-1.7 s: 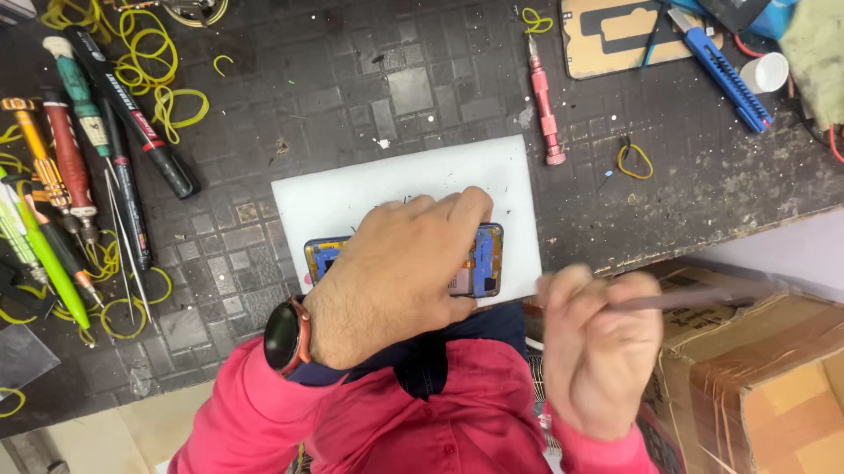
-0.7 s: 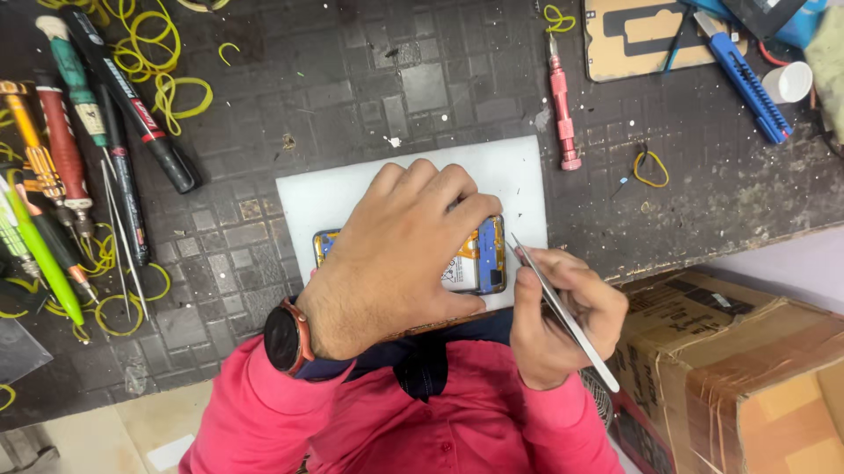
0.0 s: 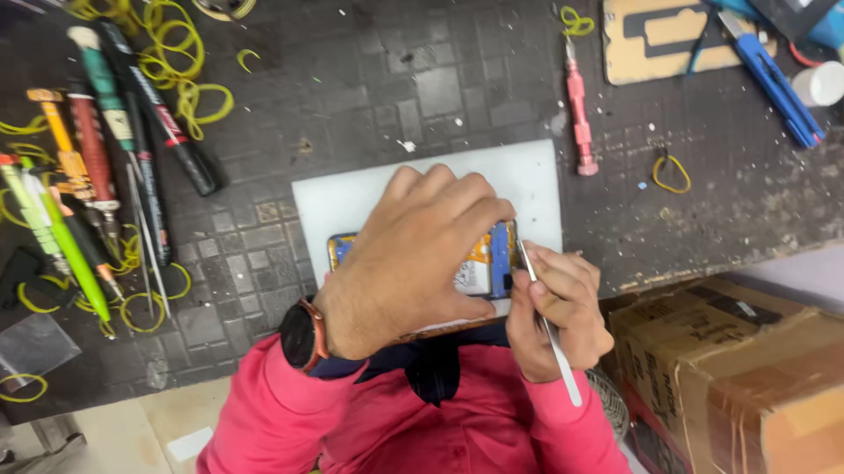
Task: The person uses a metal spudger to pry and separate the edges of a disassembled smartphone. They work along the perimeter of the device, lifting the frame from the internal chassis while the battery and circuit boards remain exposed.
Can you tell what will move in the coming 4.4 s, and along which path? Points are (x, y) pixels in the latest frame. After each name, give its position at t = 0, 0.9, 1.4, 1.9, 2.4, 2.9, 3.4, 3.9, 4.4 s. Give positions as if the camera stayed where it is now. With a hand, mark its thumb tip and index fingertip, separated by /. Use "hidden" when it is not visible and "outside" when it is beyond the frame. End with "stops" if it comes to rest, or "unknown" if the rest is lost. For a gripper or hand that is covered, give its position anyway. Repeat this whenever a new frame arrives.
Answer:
silver metal tweezers (prying tool): (550, 323) (574, 323) (592, 327) (585, 333) (569, 333) (569, 331) (566, 326) (568, 326) (579, 318)
left hand: (495, 303)/(508, 218) (489, 308)/(507, 223) (520, 276)/(526, 221) (502, 250)/(505, 239) (517, 232)/(507, 219) (506, 222)/(505, 212) (517, 182)/(519, 166) (358, 127)/(384, 152) (278, 126)/(247, 81)
right hand: (516, 264)/(536, 288) (529, 260)/(568, 279) (546, 275)/(588, 293) (544, 278)/(585, 297) (527, 274)/(569, 297) (527, 272)/(568, 295) (522, 265)/(562, 291) (522, 267)/(564, 290) (527, 266)/(573, 280)

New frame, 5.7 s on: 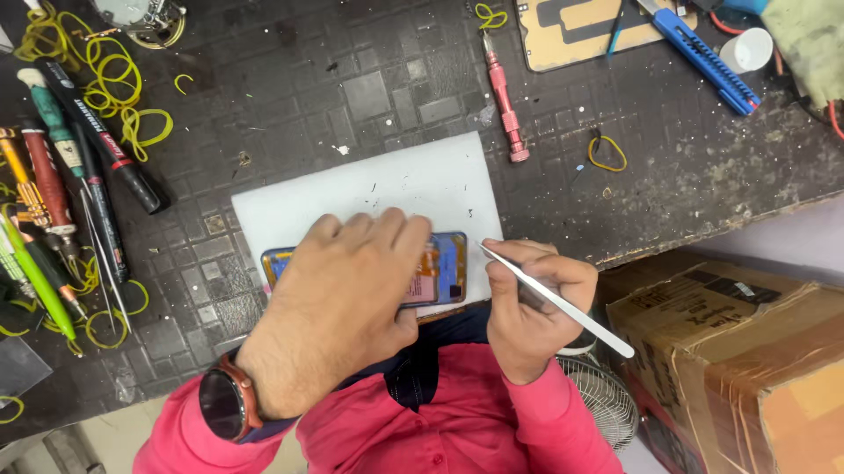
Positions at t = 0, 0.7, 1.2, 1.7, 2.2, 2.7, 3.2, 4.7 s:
opened blue smartphone: (365, 276) (387, 235) (385, 234) (376, 238) (376, 235) (379, 240) (380, 235) (375, 232)
silver metal tweezers (prying tool): (555, 300) (554, 307) (551, 303) (512, 294) (523, 276) (631, 291) (547, 333) (545, 344)
left hand: (403, 307)/(409, 247) (386, 300)/(452, 252) (372, 300)/(440, 247) (378, 292)/(450, 235) (381, 284)/(453, 256) (413, 238)/(385, 151) (445, 263)/(323, 172) (465, 326)/(447, 307)
right hand: (492, 260)/(536, 263) (498, 257)/(539, 271) (502, 248)/(526, 249) (485, 300)/(506, 235) (486, 285)/(489, 231) (572, 279)/(583, 279) (508, 307)/(539, 310) (493, 336)/(522, 328)

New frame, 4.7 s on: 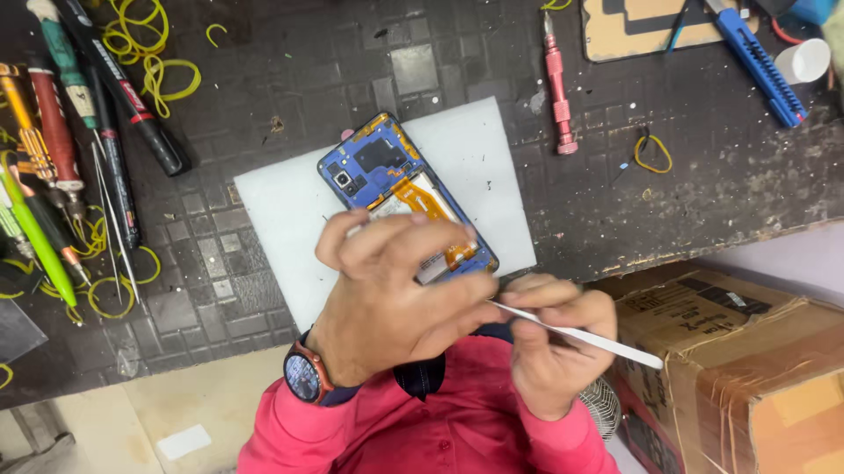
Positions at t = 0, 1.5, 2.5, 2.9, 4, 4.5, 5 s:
silver metal tweezers (prying tool): (575, 334) (556, 308) (532, 281) (554, 298) (540, 296) (536, 297) (555, 295)
left hand: (497, 312)/(480, 291) (480, 251)/(352, 133) (473, 246)/(366, 131) stops
right hand: (522, 323)/(550, 317) (528, 289)/(540, 283) (505, 262)/(515, 255) (523, 276)/(534, 271) (506, 269)/(516, 265) (508, 281)/(522, 254) (531, 279)/(531, 262)

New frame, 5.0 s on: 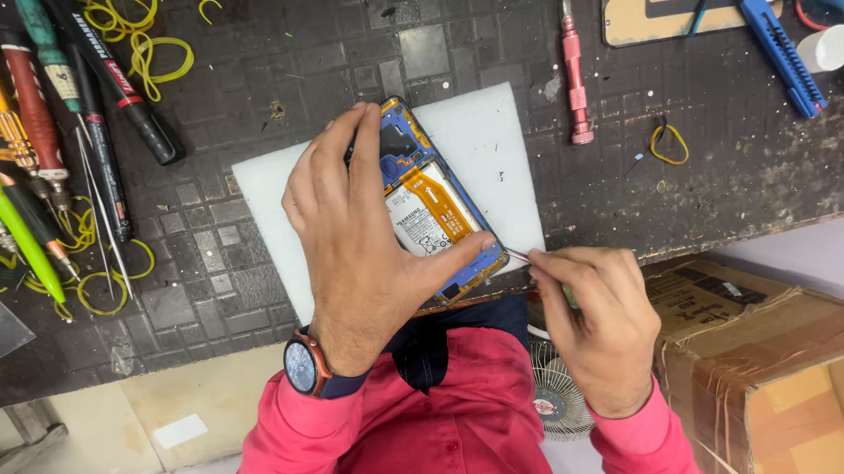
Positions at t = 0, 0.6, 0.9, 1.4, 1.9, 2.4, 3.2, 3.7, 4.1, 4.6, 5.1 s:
silver metal tweezers (prying tool): (567, 287) (572, 268) (571, 262) (574, 255) (581, 254) (584, 243) (582, 241) (576, 237) (579, 240) (573, 241) (558, 244)
right hand: (541, 270)/(543, 253) (550, 267)/(548, 258) (551, 263)/(542, 249) (538, 263)/(540, 244) (538, 258)/(538, 244) (549, 256)/(533, 238) (543, 254)/(533, 236) (538, 259)/(534, 237) (549, 257)/(533, 239) (532, 262)/(532, 242) (535, 258)/(540, 235)

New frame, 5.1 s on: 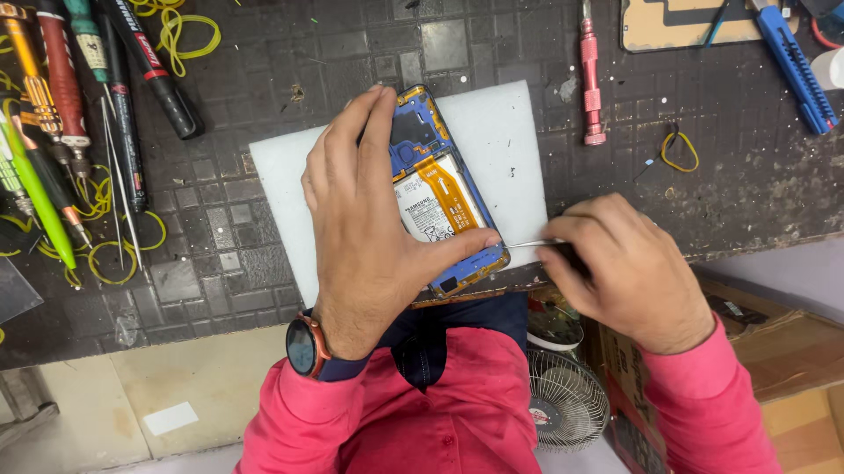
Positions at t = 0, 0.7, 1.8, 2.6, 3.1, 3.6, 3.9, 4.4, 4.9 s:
right hand: (543, 254)/(550, 230) (554, 242)/(555, 227) (563, 241)/(557, 222) (552, 253)/(564, 236) (554, 251)/(564, 228) (552, 256)/(560, 228) (562, 250)/(562, 230) (555, 258)/(570, 239) (556, 253)/(568, 231)

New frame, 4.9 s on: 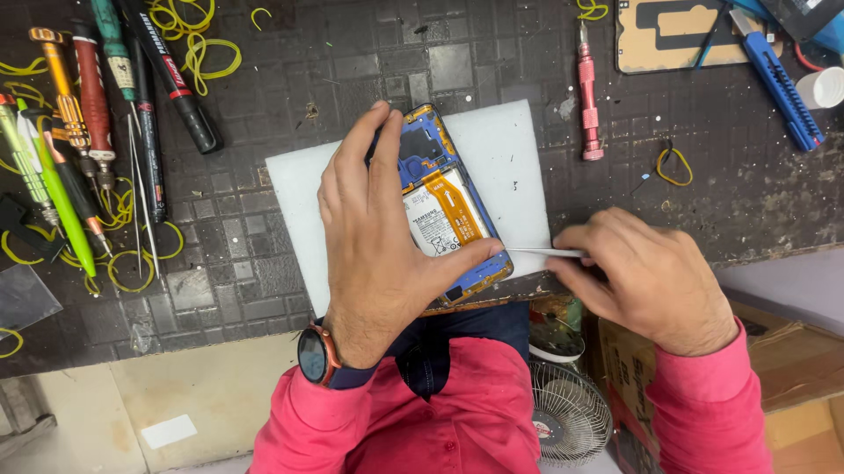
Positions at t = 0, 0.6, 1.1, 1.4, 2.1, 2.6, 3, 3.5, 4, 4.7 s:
opened blue smartphone: (439, 204) (439, 204) (438, 204) (438, 202) (434, 208) (434, 208) (434, 208) (434, 208) (434, 208) (432, 225)
silver metal tweezers (prying tool): (576, 253) (577, 252) (576, 251) (565, 248) (536, 287) (535, 308) (554, 363) (694, 303) (573, 281) (514, 251)
left hand: (493, 247)/(390, 118) (494, 246)/(389, 117) (497, 246)/(387, 118) (495, 244)/(387, 117) (488, 287)/(487, 284) (490, 316)/(478, 315) (493, 357)/(461, 387) (313, 355)/(296, 356) (323, 276)/(313, 280) (361, 273)/(332, 248)
right hand: (555, 262)/(565, 242) (557, 262)/(572, 246) (555, 262)/(569, 243) (561, 259)/(565, 239) (551, 274)/(544, 265) (551, 302)/(544, 290) (579, 346)/(574, 340) (705, 306)/(696, 309) (530, 275)/(561, 275) (460, 303)/(511, 220)

